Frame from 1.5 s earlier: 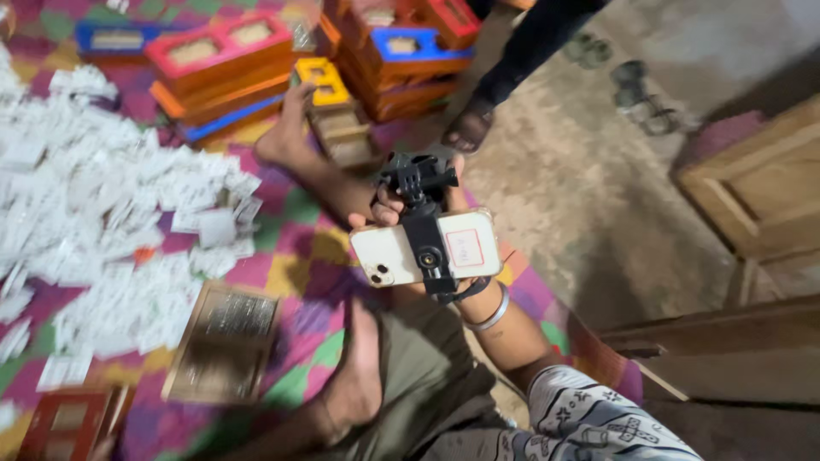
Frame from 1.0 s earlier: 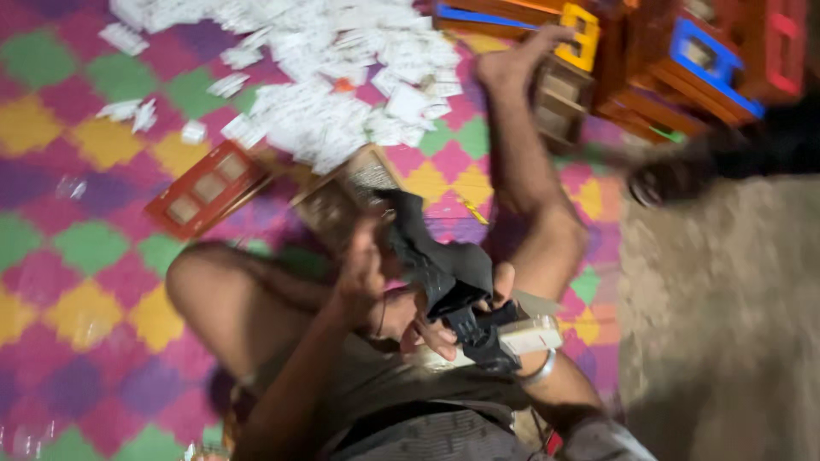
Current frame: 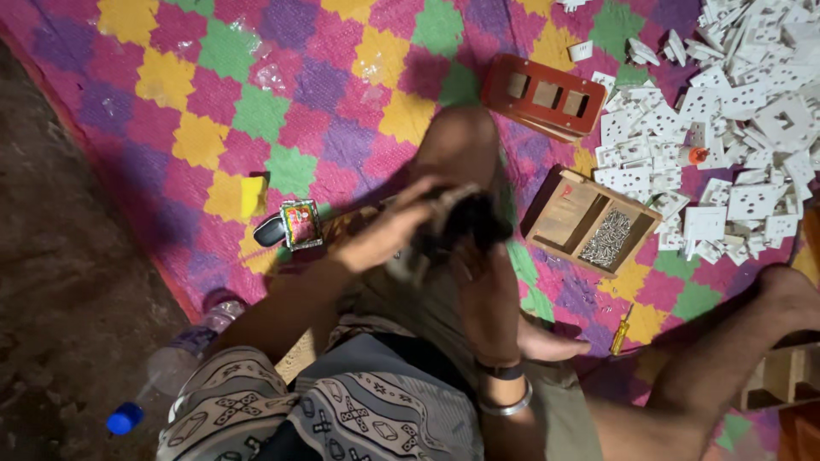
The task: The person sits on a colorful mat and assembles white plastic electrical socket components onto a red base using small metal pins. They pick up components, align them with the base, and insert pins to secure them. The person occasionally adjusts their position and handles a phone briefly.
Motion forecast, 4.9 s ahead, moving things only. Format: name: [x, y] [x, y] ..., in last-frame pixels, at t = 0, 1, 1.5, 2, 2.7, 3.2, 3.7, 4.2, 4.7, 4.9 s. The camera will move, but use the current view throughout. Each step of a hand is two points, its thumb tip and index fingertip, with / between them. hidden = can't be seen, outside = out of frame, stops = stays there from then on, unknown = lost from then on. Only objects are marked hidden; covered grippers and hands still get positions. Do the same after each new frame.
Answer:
white phone in black strap mount: [455, 224] [288, 87] stops
red faceplate with three cutouts: [543, 95] [543, 95] [551, 96] [546, 90] [573, 219] [576, 207] [598, 257] [589, 201] [604, 217] [601, 224]
long open wooden box: [538, 118] [538, 118] [542, 109] [536, 102] stops
white square socket: hidden hidden hidden hidden hidden [711, 226] [568, 248] [556, 194] [570, 209] [569, 214]
left hand: [436, 217]/[459, 196] [225, 67]/[219, 69] [507, 130]/[537, 56] [501, 109]/[539, 49] [554, 189]/[571, 191] [550, 173]/[571, 176] [577, 231]/[596, 225] [565, 182]/[572, 174] [576, 192]/[587, 186] [576, 196]/[587, 194]
right hand: [501, 249]/[481, 226] [505, 293]/[515, 285] [577, 281]/[592, 279] [583, 280]/[599, 279] [636, 251]/[632, 248] [680, 221]/[721, 213] [566, 254]/[587, 254] [579, 243]/[593, 240] [599, 255]/[599, 265] [584, 266]/[599, 271]

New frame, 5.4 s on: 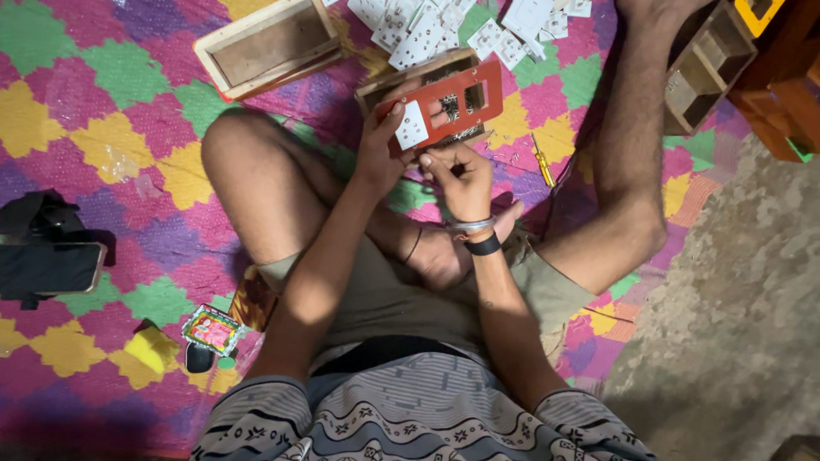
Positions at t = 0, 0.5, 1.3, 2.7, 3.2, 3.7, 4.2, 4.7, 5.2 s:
red faceplate with three cutouts: [442, 110] [450, 117] [393, 76] [456, 124] [454, 120] [456, 127] [470, 115] [482, 94] [378, 44]
white square socket: [411, 125] [419, 130] [365, 104] [415, 142] [419, 139] [421, 143] [437, 131] [452, 116] [363, 67]
left hand: [398, 107]/[413, 88] [415, 115]/[428, 93] [337, 83]/[360, 71] [414, 124]/[438, 103] [417, 125]/[437, 106] [417, 126]/[439, 112] [412, 116]/[416, 86] [438, 144]/[452, 109] [354, 83]/[347, 57]
right hand: [427, 158]/[428, 155] [424, 153]/[424, 150] [443, 128]/[454, 117] [427, 130]/[427, 129] [430, 134]/[434, 135] [434, 130]/[448, 136] [492, 107]/[480, 119] [504, 67]/[490, 84] [408, 127]/[406, 122]

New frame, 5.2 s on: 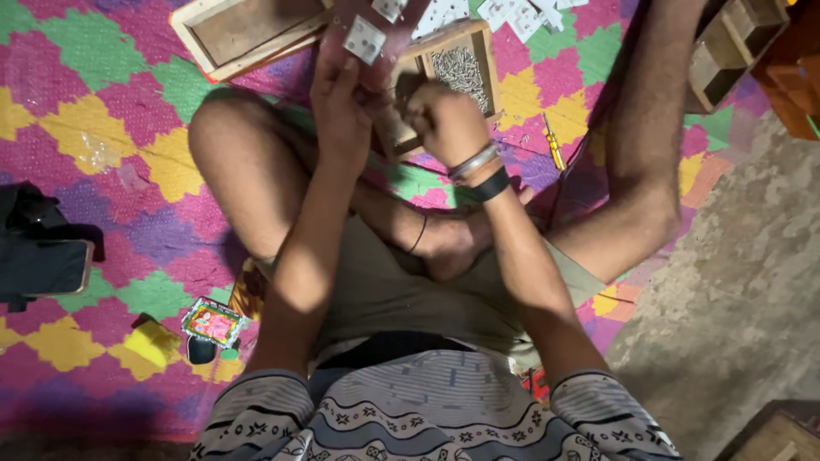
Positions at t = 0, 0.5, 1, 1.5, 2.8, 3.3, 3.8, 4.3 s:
red faceplate with three cutouts: [382, 13] [385, 13] [387, 18] [414, 32] [477, 76] [474, 73] [468, 72] [450, 60]
white square socket: [365, 40] [368, 45] [366, 52] [387, 69] [443, 99] [440, 100] [435, 101] [421, 94]
left hand: [356, 58]/[347, 28] [356, 59]/[351, 36] [356, 69]/[351, 50] [375, 81]/[373, 74] [432, 112]/[434, 92] [428, 114]/[428, 96] [424, 117]/[421, 99] [413, 107]/[413, 88]
right hand: [415, 107]/[413, 102] [380, 120]/[394, 117] [407, 130]/[418, 126] [502, 118]/[504, 112] [462, 119]/[456, 114] [455, 117]/[455, 113] [444, 121]/[452, 122] [429, 149]/[434, 124]

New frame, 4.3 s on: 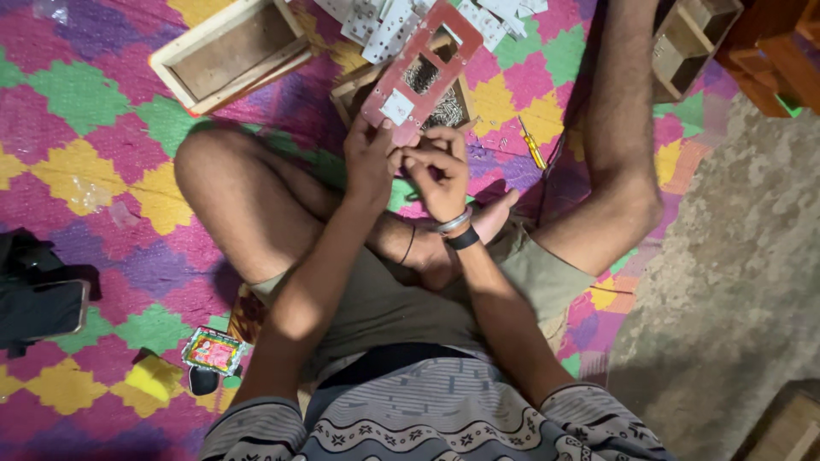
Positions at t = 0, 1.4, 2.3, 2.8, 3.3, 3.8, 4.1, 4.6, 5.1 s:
red faceplate with three cutouts: [422, 73] [414, 80] [425, 85] [459, 106] [471, 117] [470, 117] [470, 116] [474, 121] [478, 116]
white square socket: [397, 108] [389, 109] [399, 111] [431, 126] [440, 142] [440, 143] [436, 141] [444, 145] [449, 143]
left hand: [391, 121]/[389, 103] [384, 125]/[372, 98] [393, 126]/[385, 102] [422, 139]/[425, 115] [433, 151]/[436, 123] [432, 152]/[436, 124] [430, 151]/[433, 123] [434, 155]/[439, 127] [434, 155]/[444, 131]
right hand: [410, 159]/[412, 135] [485, 133]/[489, 126] [470, 142]/[471, 135] [471, 130]/[472, 125] [454, 137]/[454, 132] [452, 136]/[454, 131] [450, 136]/[451, 131] [459, 128]/[466, 129] [469, 130]/[481, 129]

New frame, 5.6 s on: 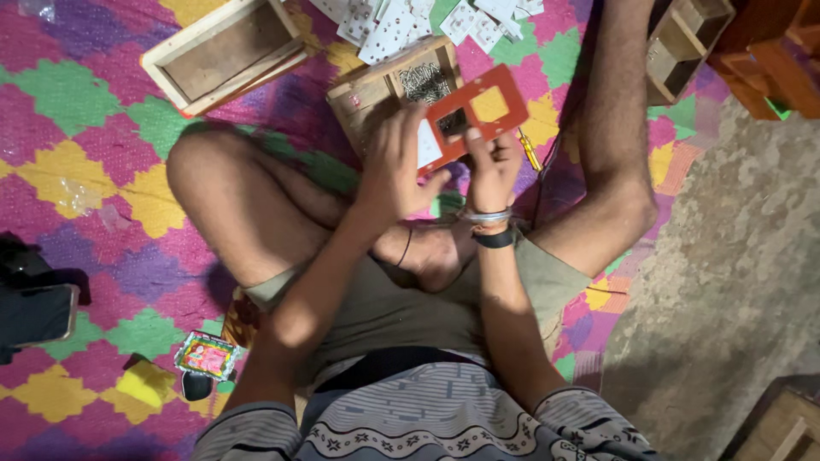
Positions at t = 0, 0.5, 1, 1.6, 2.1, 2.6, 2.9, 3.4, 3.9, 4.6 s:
red faceplate with three cutouts: [455, 123] [323, 69] [340, 59] [421, 103] [436, 117] [324, 56] [314, 55] [278, 51] [287, 55] [230, 61]
white square socket: [427, 143] [314, 108] [326, 101] [394, 128] [407, 138] [316, 104] [310, 101] [290, 103] [296, 103] [293, 114]
white square socket: hidden hidden hidden [449, 114] [430, 126] [483, 63] [453, 10] hidden hidden hidden
left hand: [444, 175]/[417, 104] [357, 103]/[287, 58] [363, 101]/[291, 49] [419, 138]/[377, 74] [426, 153]/[400, 91] [360, 97]/[291, 56] [356, 93]/[292, 53] [330, 86]/[265, 55] [335, 87]/[271, 62] [277, 79]/[251, 54]
right hand: [473, 132]/[470, 129] [441, 88]/[446, 92] [388, 18]/outside [451, 124]/[460, 107] [442, 132]/[446, 113] [489, 61]/[492, 61] outside [378, 10]/outside [386, 8]/outside [348, 25]/[345, 1]

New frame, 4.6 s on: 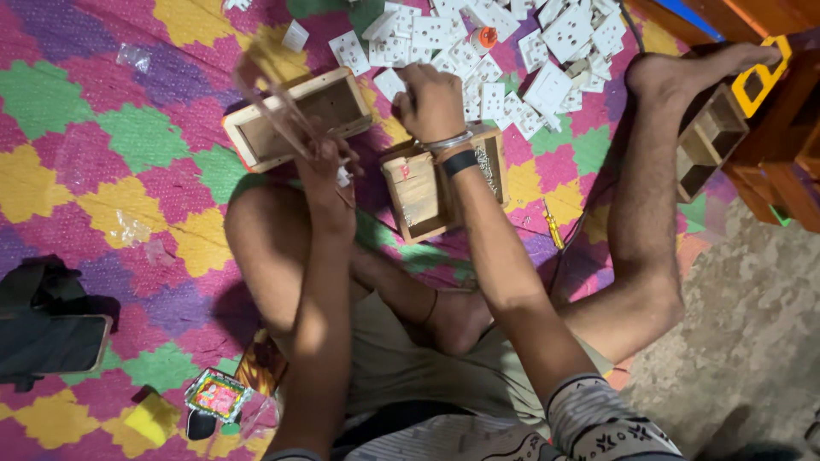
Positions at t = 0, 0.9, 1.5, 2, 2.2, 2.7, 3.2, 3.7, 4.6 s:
red faceplate with three cutouts: [292, 122] [302, 72] [307, 73] [304, 68] [307, 76] [334, 81] [466, 179] [473, 204] [458, 206]
white square socket: [341, 174] [316, 119] [318, 119] [317, 117] [318, 120] [326, 124] [437, 201] [449, 213] [417, 213]
narrow white switch: hidden hidden hidden [471, 24] [478, 9] [469, 8] [491, 202] [461, 209] [444, 208]
narrow white switch: hidden hidden hidden hidden hidden [487, 30] [513, 222] [520, 234] [531, 221]
phone with orange-brown patterned case: [261, 362] [261, 362] [261, 362] [261, 362] [261, 362] [261, 362] [261, 362] [261, 362] [270, 322]
left hand: [334, 144]/[310, 114] [349, 103]/[306, 74] [353, 105]/[310, 76] [353, 105]/[310, 74] [353, 107]/[310, 77] [373, 116]/[313, 73] [451, 201]/[446, 143] [458, 228]/[459, 176] [288, 342]/[253, 308]
right hand: [401, 97]/[401, 76] [460, 24]/[462, 1] outside outside outside [459, 15]/outside [493, 210]/[497, 191] [503, 213]/[517, 210] [509, 199]/[503, 211]

